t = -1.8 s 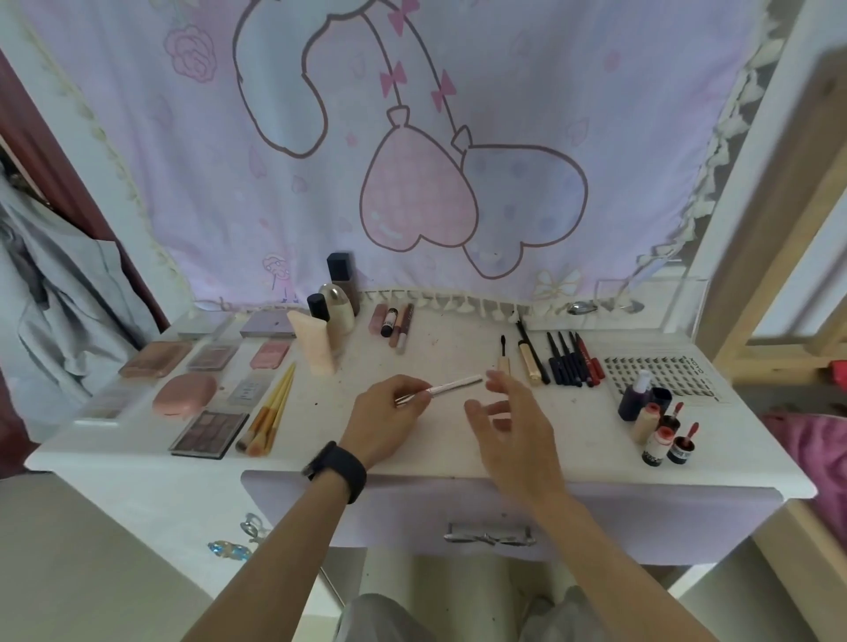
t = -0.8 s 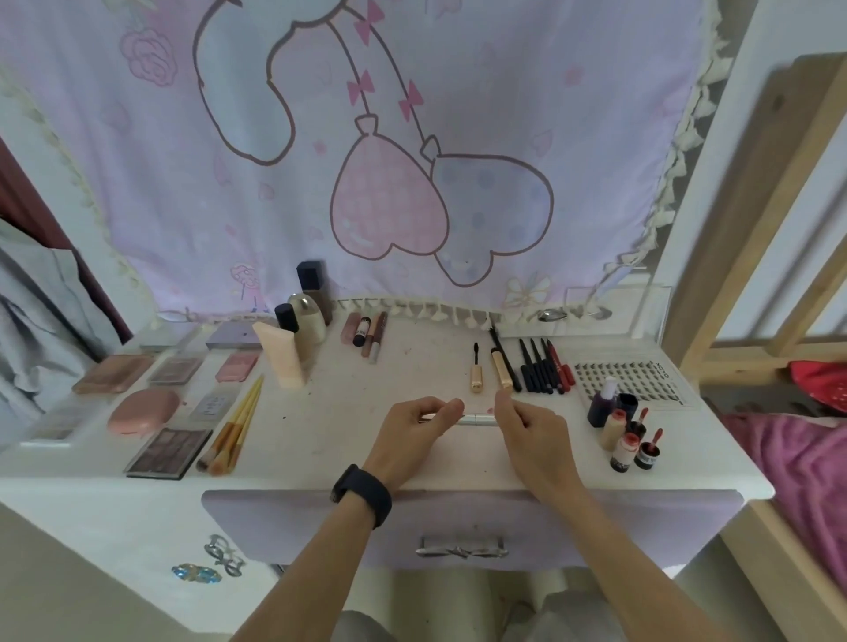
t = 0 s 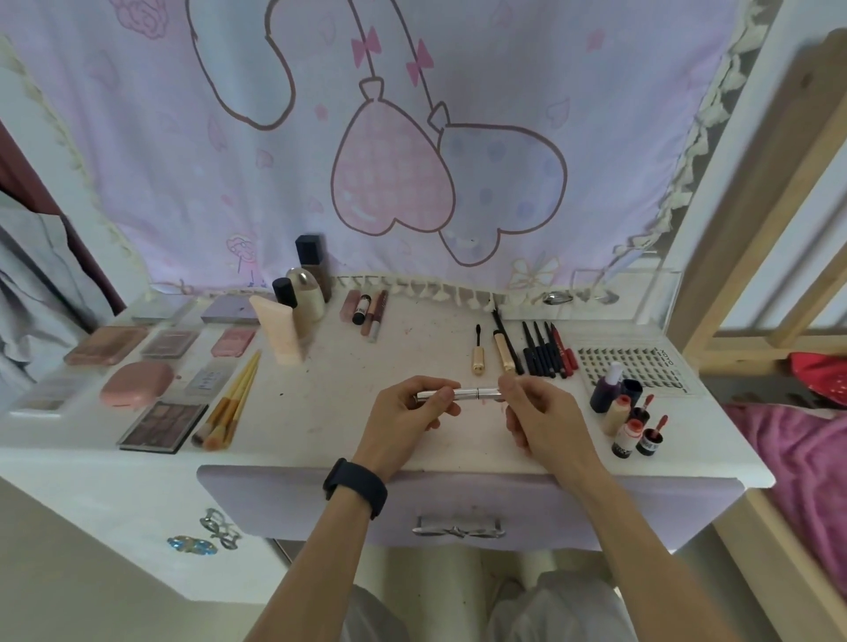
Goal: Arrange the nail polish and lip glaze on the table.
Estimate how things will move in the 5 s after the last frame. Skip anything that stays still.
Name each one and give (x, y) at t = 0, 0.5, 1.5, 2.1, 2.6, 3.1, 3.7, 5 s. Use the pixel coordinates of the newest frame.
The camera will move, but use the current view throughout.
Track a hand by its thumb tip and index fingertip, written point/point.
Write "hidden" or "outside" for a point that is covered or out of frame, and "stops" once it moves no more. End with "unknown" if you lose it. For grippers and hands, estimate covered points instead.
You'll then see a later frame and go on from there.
silver mascara tube: (447, 394) (445, 393) (444, 395) (446, 391) (443, 389) (442, 389) (437, 388) (454, 349)
silver mascara cap with wand: (494, 393) (496, 390) (496, 393) (507, 386) (517, 385) (514, 388) (515, 386) (536, 362)
left hand: (447, 388)/(456, 384) (444, 386)/(453, 383) (442, 387)/(453, 384) (434, 384)/(447, 385) (432, 381)/(448, 387) (430, 377)/(446, 387) (424, 376)/(441, 386) (460, 349)/(449, 360)
right hand: (504, 377)/(495, 394) (495, 393)/(492, 366) (508, 382)/(499, 388) (519, 382)/(507, 379) (531, 382)/(519, 378) (532, 376)/(521, 380) (538, 379)/(526, 379) (545, 379)/(538, 366)

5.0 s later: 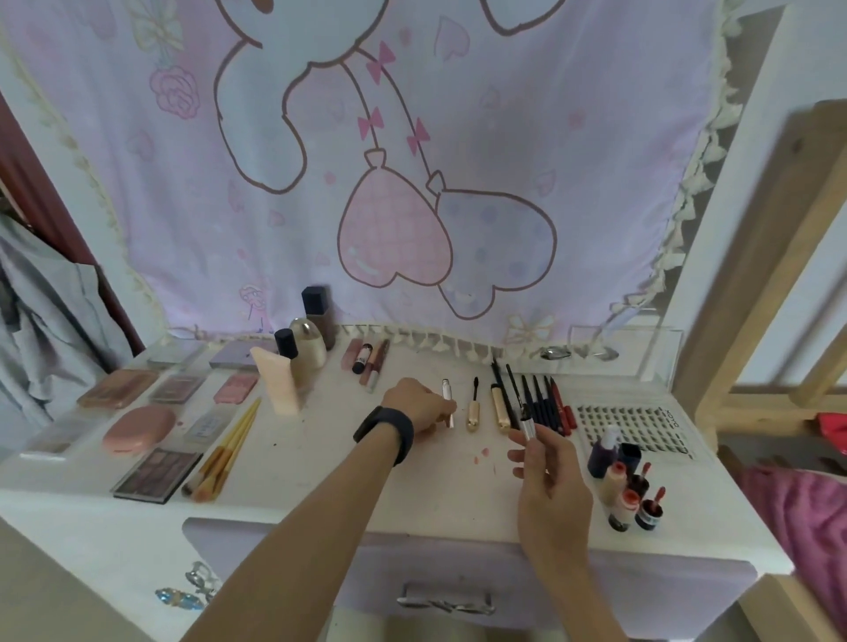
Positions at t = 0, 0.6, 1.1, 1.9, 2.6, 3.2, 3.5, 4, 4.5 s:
silver mascara tube: (449, 402) (474, 406) stops
silver mascara cap with wand: (527, 422) (526, 425) (526, 426) (453, 400) (469, 407) stops
dark mauve lip glaze tube: (380, 356) (380, 356) (380, 356) (380, 356) (380, 356) (380, 356) (380, 356) (381, 355) (397, 381)
left hand: (455, 403)/(444, 414) (490, 395)/(468, 413) (491, 397)/(490, 403) (461, 396)/(452, 410) (480, 398)/(465, 409) (478, 398)/(464, 411) (462, 396)/(452, 407) (379, 384)/(376, 351) (385, 401)/(377, 357)
right hand: (536, 441)/(529, 427) (531, 441)/(528, 425) (529, 439)/(526, 426) (472, 472)/(479, 457) (472, 475)/(479, 461) (470, 478)/(468, 469) stops

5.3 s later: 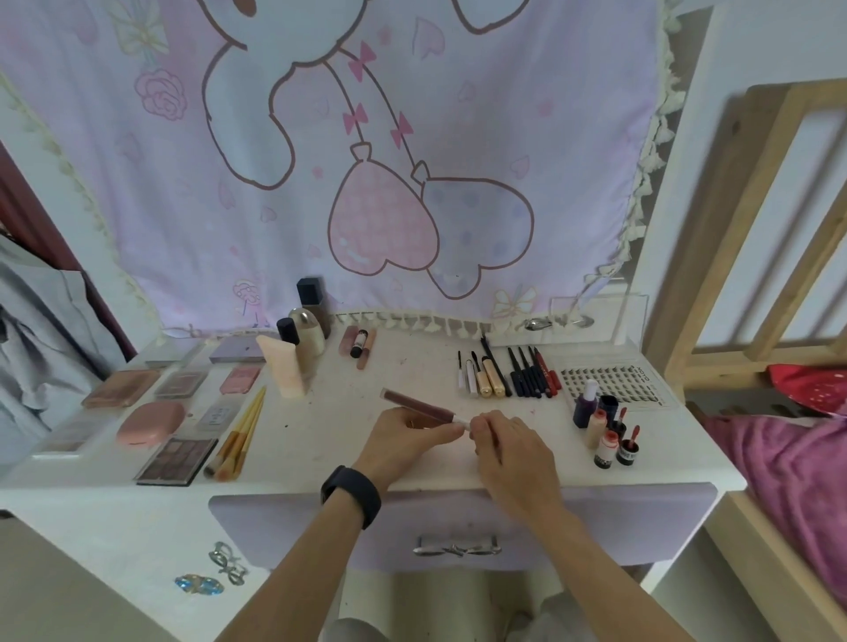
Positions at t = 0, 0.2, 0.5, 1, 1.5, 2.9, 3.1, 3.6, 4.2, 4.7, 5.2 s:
dark mauve lip glaze tube: (418, 405) (428, 404) (436, 420) (438, 436) (438, 434) (438, 428) (437, 427) (438, 428) (437, 427) (437, 426) (433, 421)
white lip glaze cap with red applicator: (463, 424) (476, 420) (477, 425) (479, 432) (478, 427) (485, 425) (482, 424) (484, 425) (489, 421) (487, 422) (496, 413)
left hand: (462, 423)/(454, 414) (425, 406)/(418, 397) (436, 438)/(434, 411) (447, 425)/(455, 440) (452, 424)/(457, 437) (447, 428)/(450, 419) (446, 427)/(449, 419) (446, 427)/(449, 421) (441, 424)/(447, 419) (439, 424)/(445, 419) (429, 417)/(438, 418)
right hand: (480, 419)/(476, 438) (490, 413)/(484, 438) (494, 414)/(484, 443) (482, 411)/(497, 452) (486, 414)/(488, 440) (485, 432)/(485, 417) (488, 409)/(485, 417) (489, 419)/(487, 420) (484, 424)/(488, 401) (491, 408)/(485, 417) (509, 407)/(500, 405)

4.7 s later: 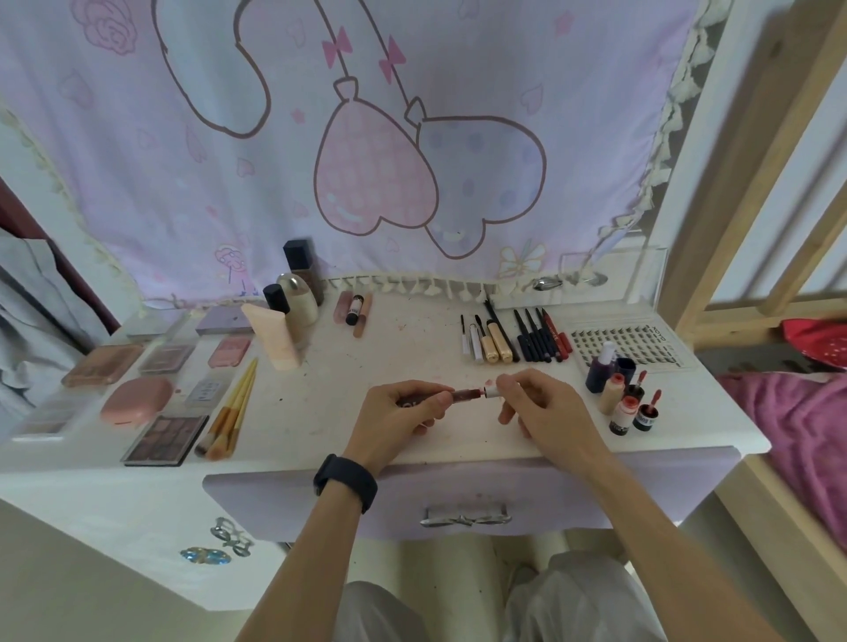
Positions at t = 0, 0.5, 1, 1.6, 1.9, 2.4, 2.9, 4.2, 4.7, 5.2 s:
dark mauve lip glaze tube: (443, 397) (439, 392) (435, 387) (428, 388) (384, 368) (399, 324) (450, 356) (587, 405) stops
white lip glaze cap with red applicator: (496, 390) (506, 380) (513, 375) (516, 376) (515, 365) (513, 351) (544, 346) (657, 424) (625, 421) (552, 408)
left hand: (444, 394)/(450, 389) (434, 387)/(443, 387) (432, 385)/(439, 376) (423, 387)/(434, 378) (376, 370)/(387, 362) (384, 334)/(408, 348) (453, 350)/(457, 361) (603, 390)/(577, 412) (599, 406)/(596, 411) (567, 392)/(555, 409)
right hand: (500, 376)/(494, 385) (519, 373)/(510, 372) (528, 376)/(520, 367) (534, 374)/(526, 367) (539, 369)/(533, 362) (534, 367)/(519, 355) (537, 370)/(531, 372) (647, 458)/(640, 456) (628, 453)/(624, 447) (635, 458)/(636, 449)

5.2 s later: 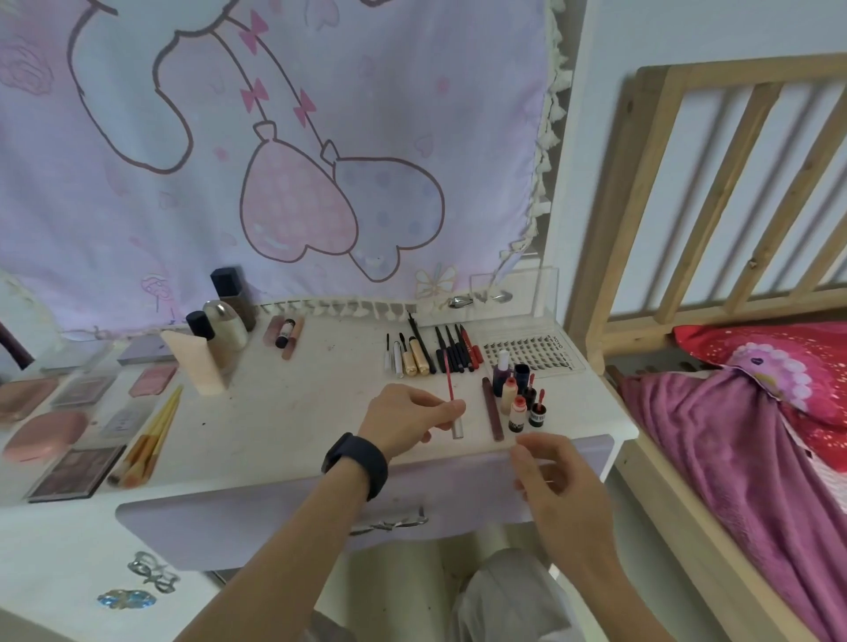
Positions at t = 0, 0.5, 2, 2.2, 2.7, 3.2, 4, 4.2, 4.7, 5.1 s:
white lip glaze cap with red applicator: (454, 412) (482, 419) (481, 410) stops
peach lip glaze tube: (288, 348) (288, 348) (288, 348) (288, 348) (288, 348) (288, 348) (293, 384) (304, 401) (304, 384) (329, 405)
brown lip glaze cap with applicator: (296, 328) (296, 328) (296, 328) (296, 328) (296, 328) (296, 328) (299, 368) (317, 385) (345, 398) (363, 400)
left hand: (463, 395)/(455, 412) (498, 402)/(479, 433) (500, 412)/(485, 426) (499, 413)/(485, 425) (374, 394)/(377, 393) (289, 395)/(291, 375) (291, 380)/(275, 389) (309, 387)/(301, 421) (325, 393)/(319, 384) (331, 405)/(338, 398)
right hand: (515, 448)/(516, 440) (573, 423)/(582, 414) (576, 434)/(576, 416) (575, 435)/(576, 417) (499, 453)/(488, 439) (325, 433)/(324, 418) (327, 433)/(325, 418) (324, 430)/(331, 407) (341, 404)/(348, 419) (370, 382)/(356, 416)

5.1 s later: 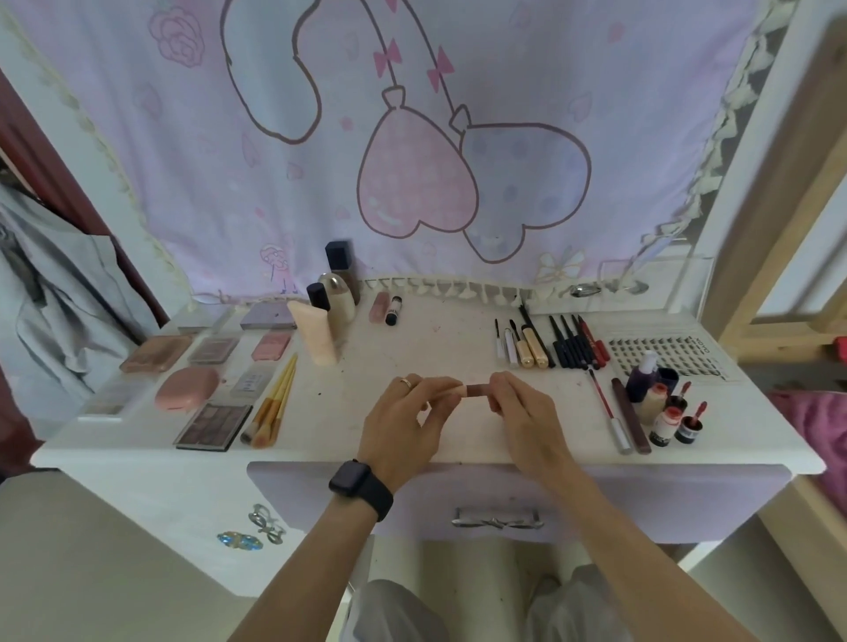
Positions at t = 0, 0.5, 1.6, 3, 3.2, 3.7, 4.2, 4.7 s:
peach lip glaze tube: (450, 392) (448, 400) (445, 395) (425, 377) (414, 369) (434, 361) (573, 427) (566, 429)
brown lip glaze cap with applicator: (480, 389) (477, 397) (486, 391) (513, 372) (514, 359) (554, 376) (610, 434) (579, 425)
left hand: (455, 393)/(460, 386) (451, 385)/(462, 402) (453, 389)/(458, 386) (418, 365)/(437, 382) (404, 365)/(423, 378) (425, 358)/(439, 367) (581, 403)/(568, 423) (581, 405)/(560, 430)
right hand: (496, 373)/(479, 407) (489, 381)/(467, 399) (486, 390)/(484, 378) (524, 369)/(513, 368) (527, 370)/(523, 363) (559, 396)/(549, 383) (621, 452)/(621, 443) (584, 431)/(590, 438)

